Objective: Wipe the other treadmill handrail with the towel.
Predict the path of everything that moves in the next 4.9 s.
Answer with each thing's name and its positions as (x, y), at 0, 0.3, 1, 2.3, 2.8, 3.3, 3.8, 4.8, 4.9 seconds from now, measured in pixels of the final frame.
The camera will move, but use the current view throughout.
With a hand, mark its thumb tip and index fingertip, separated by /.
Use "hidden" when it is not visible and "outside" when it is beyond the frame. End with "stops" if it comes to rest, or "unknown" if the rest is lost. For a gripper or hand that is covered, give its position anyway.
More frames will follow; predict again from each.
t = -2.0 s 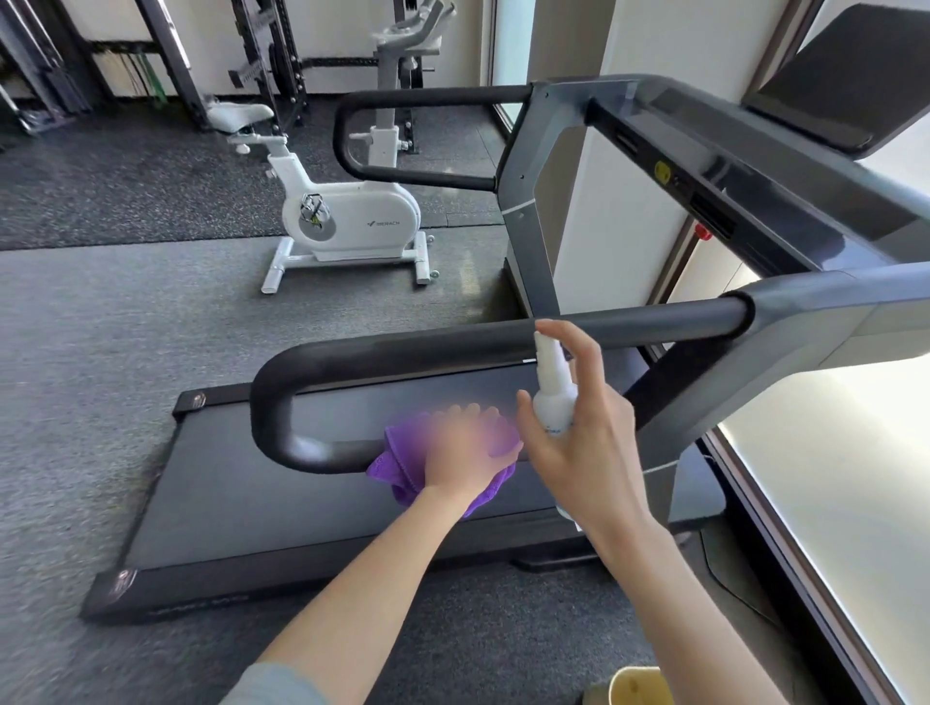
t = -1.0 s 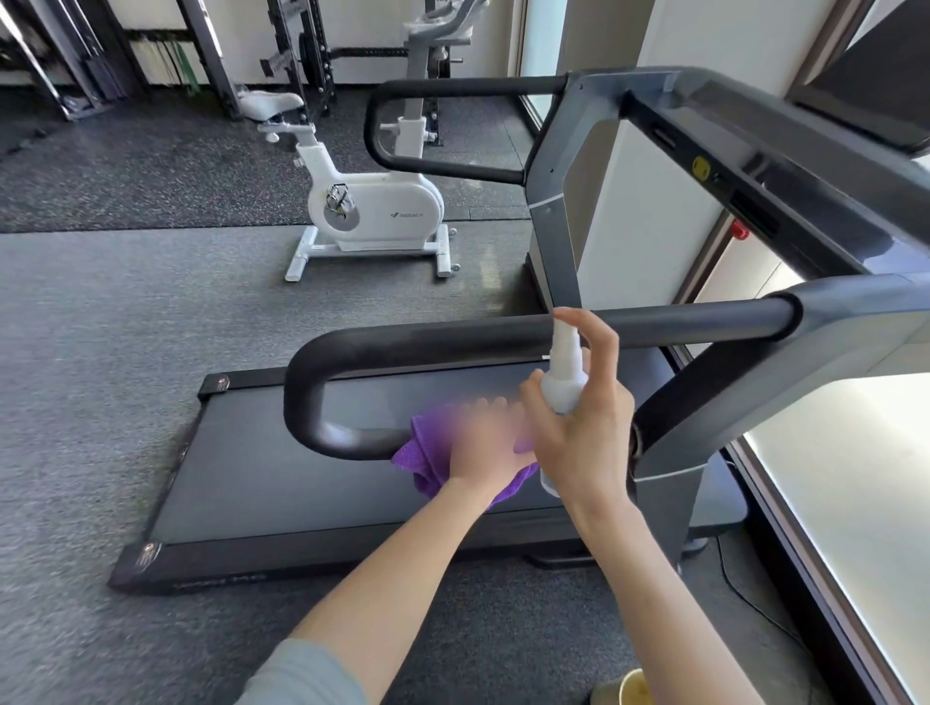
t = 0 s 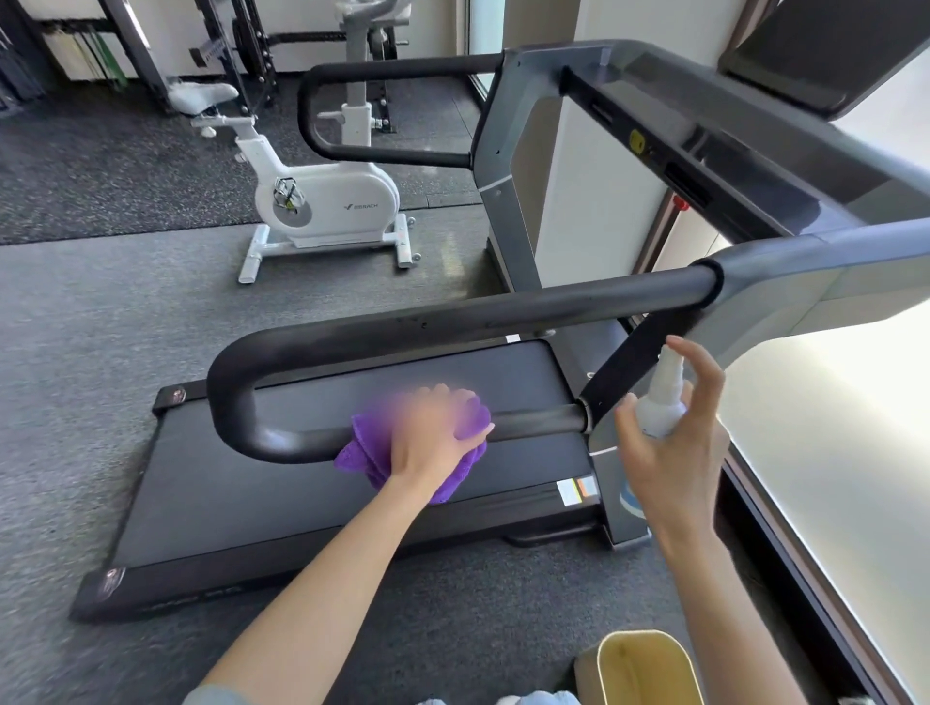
purple towel: (410, 443) (374, 465) (318, 511) (422, 440) (372, 450) (465, 440) (458, 435) (518, 431) (516, 431)
white spray bottle: (655, 429) (599, 479) (507, 482) (566, 481) (585, 470) (622, 466) (642, 477) (656, 486) (659, 487)
left hand: (487, 421)/(463, 402) (442, 437)/(417, 415) (376, 464)/(348, 442) (504, 404)/(467, 403) (435, 406)/(404, 422) (531, 427)/(500, 395) (553, 424)/(508, 401) (598, 441)/(558, 396) (596, 442)/(564, 394)
right hand: (629, 398)/(670, 348) (578, 461)/(590, 411) (491, 472)/(488, 421) (540, 464)/(554, 412) (561, 451)/(578, 401) (599, 449)/(619, 398) (615, 454)/(644, 409) (629, 461)/(658, 416) (631, 464)/(659, 417)

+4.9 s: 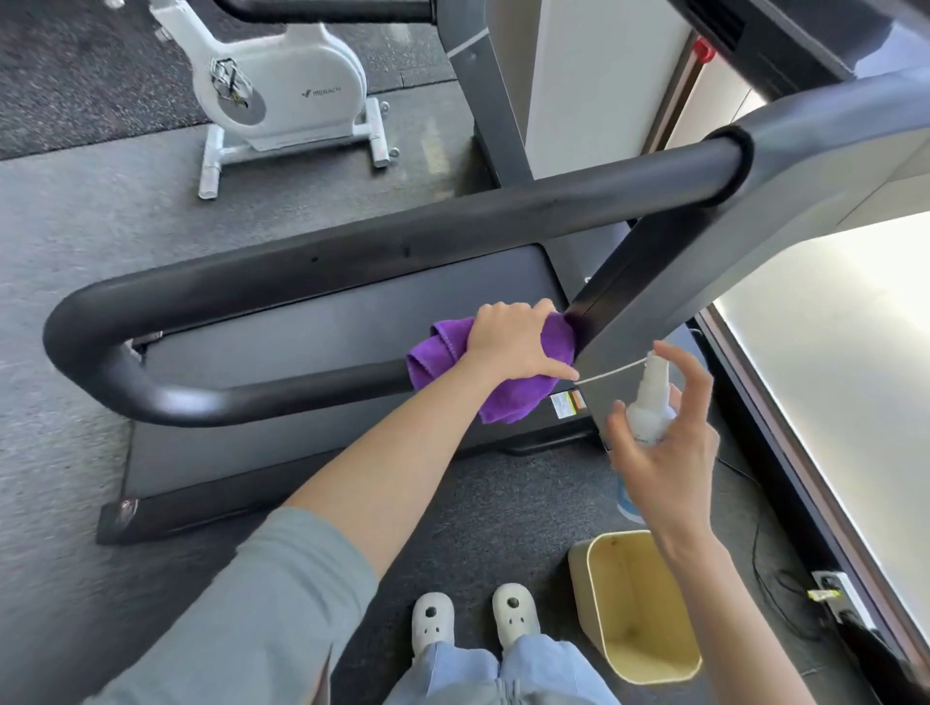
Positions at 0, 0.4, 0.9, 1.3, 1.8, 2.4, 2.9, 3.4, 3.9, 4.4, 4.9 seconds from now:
purple towel: (488, 365) (322, 399) (313, 400) (455, 371) (346, 399) (426, 384) (245, 423) (18, 444) (150, 331) (357, 262) (223, 316)
white spray bottle: (645, 435) (553, 403) (558, 427) (664, 472) (645, 440) (631, 436) (543, 441) (535, 415) (503, 400) (549, 348) (587, 355)
left hand: (579, 374)/(544, 317) (411, 404)/(370, 342) (418, 393)/(378, 341) (560, 360)/(507, 326) (401, 343)/(376, 365) (488, 339)/(453, 343) (293, 357)/(272, 368) (3, 324)/(20, 289) (210, 230)/(202, 222) (470, 170)/(438, 206) (312, 187)/(291, 235)
right hand: (614, 407)/(650, 353) (526, 380)/(546, 318) (533, 397)/(560, 339) (629, 434)/(674, 385) (611, 411)/(652, 356) (596, 410)/(630, 351) (508, 413)/(521, 350) (492, 387)/(512, 313) (464, 370)/(472, 294) (510, 319)/(548, 235) (544, 320)/(594, 243)

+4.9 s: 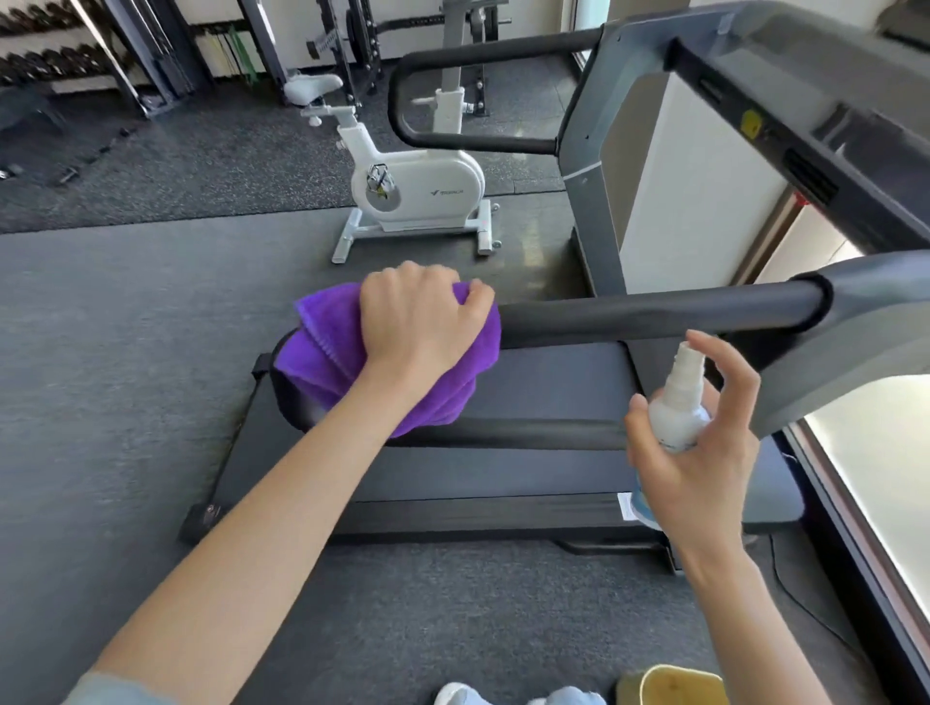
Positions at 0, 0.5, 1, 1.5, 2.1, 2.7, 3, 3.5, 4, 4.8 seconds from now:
purple towel: (389, 356) (527, 340) (686, 320) (502, 342) (356, 361) (304, 379) (316, 376) (343, 421) (319, 383) (397, 425)
white spray bottle: (671, 435) (777, 467) (838, 488) (785, 461) (602, 430) (484, 457) (512, 467) (523, 483) (524, 446) (620, 447)
left hand: (473, 278)/(446, 307) (653, 318)/(603, 279) (841, 256)/(779, 270) (605, 264)/(558, 291) (462, 336)/(397, 298) (346, 370)/(273, 301) (335, 362)/(267, 327) (329, 383)/(269, 394) (330, 359)/(256, 341) (360, 390)/(332, 445)
right hand: (635, 401)/(686, 347) (733, 427)/(802, 375) (787, 447)/(874, 396) (738, 425)/(811, 373) (571, 398)/(609, 341) (470, 426)/(467, 370) (494, 438)/(509, 380) (507, 451)/(522, 398) (510, 421)/(525, 366) (591, 425)/(618, 368)

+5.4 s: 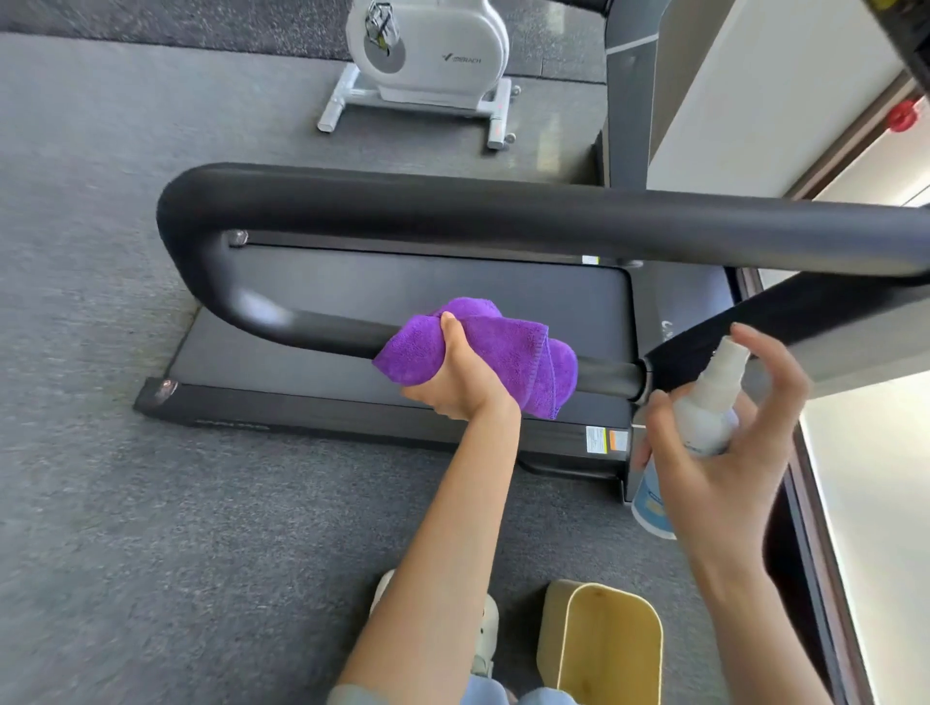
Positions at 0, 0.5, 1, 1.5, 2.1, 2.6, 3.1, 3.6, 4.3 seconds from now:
purple towel: (482, 356) (599, 371) (488, 414) (361, 304) (435, 244) (573, 258) (830, 300) (623, 282) (337, 297)
white spray bottle: (696, 435) (813, 479) (726, 462) (628, 445) (679, 446) (852, 502) outside (900, 555) (615, 465)
left hand: (449, 306)/(418, 355) (586, 323)/(542, 374) (447, 361)/(436, 373) (257, 225)/(276, 232) (383, 153)/(358, 200) (552, 165)/(495, 226) (896, 187)/(723, 244) (606, 167)/(548, 209) (245, 195)/(287, 216)
right hand: (661, 399)/(737, 340) (763, 430)/(887, 386) (684, 414)/(794, 364) (590, 392)/(675, 331) (636, 397)/(738, 338) (785, 440)/outside (929, 520)/outside (823, 485)/outside (575, 412)/(649, 351)

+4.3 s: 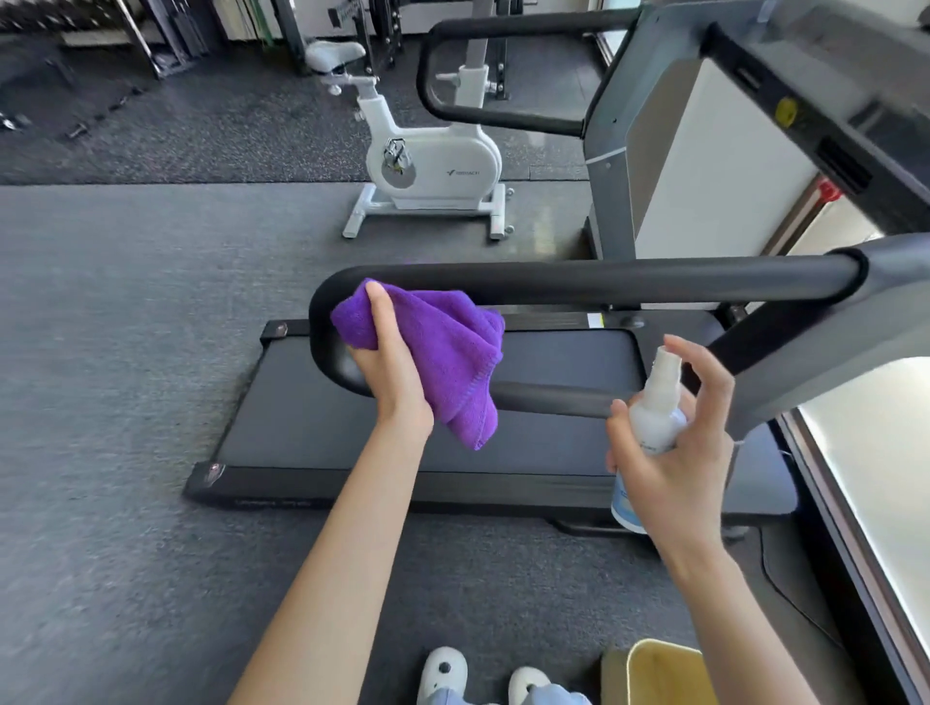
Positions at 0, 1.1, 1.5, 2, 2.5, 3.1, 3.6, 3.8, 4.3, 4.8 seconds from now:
purple towel: (430, 349) (528, 407) (569, 410) (396, 399) (472, 402) (517, 406) (393, 395) (452, 396) (544, 402) (580, 404)
white spray bottle: (651, 438) (715, 482) (748, 496) (683, 467) (677, 441) (692, 450) (610, 452) (635, 481) (684, 489) (759, 479)
left hand: (379, 284)/(392, 297) (607, 387)/(572, 379) (624, 437)/(639, 376) (453, 414)/(442, 358) (566, 394)/(525, 376) (585, 424)/(576, 365) (464, 399)/(440, 364) (527, 403)/(501, 366) (623, 415)/(601, 375) (657, 398)/(644, 359)
right hand: (616, 409)/(660, 353) (678, 454)/(729, 405) (713, 465)/(764, 416) (654, 440)/(697, 390) (650, 416)/(691, 368) (663, 425)/(707, 377) (588, 422)/(626, 371) (614, 446)/(661, 398) (662, 454)/(714, 409) (730, 443)/(792, 395)

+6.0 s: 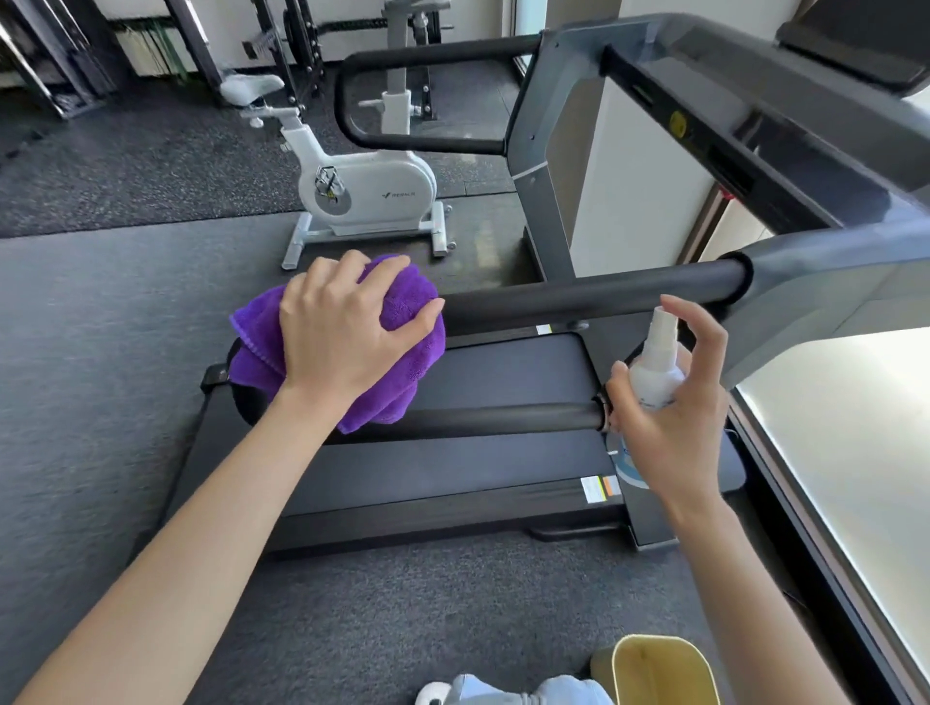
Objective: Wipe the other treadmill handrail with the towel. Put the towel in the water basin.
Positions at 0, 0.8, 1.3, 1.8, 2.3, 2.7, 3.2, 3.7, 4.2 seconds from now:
purple towel: (343, 343) (495, 328) (643, 309) (540, 322) (683, 302) (682, 302) (683, 300) (714, 274) outside
white spray bottle: (650, 395) (722, 360) (827, 367) (853, 355) outside outside (923, 147) outside outside
left hand: (431, 297)/(395, 266) (593, 266)/(548, 285) (756, 228)/(700, 256) (650, 267)/(603, 258) (807, 213)/(749, 219) (799, 222)/(743, 229) (801, 225)/(744, 233) (838, 178)/(797, 135) outside
right hand: (623, 368)/(660, 307) (686, 334)/(745, 280) (789, 333)/(865, 278) (809, 319)/(893, 253) outside outside (891, 153)/outside (810, 236)/(826, 206) outside

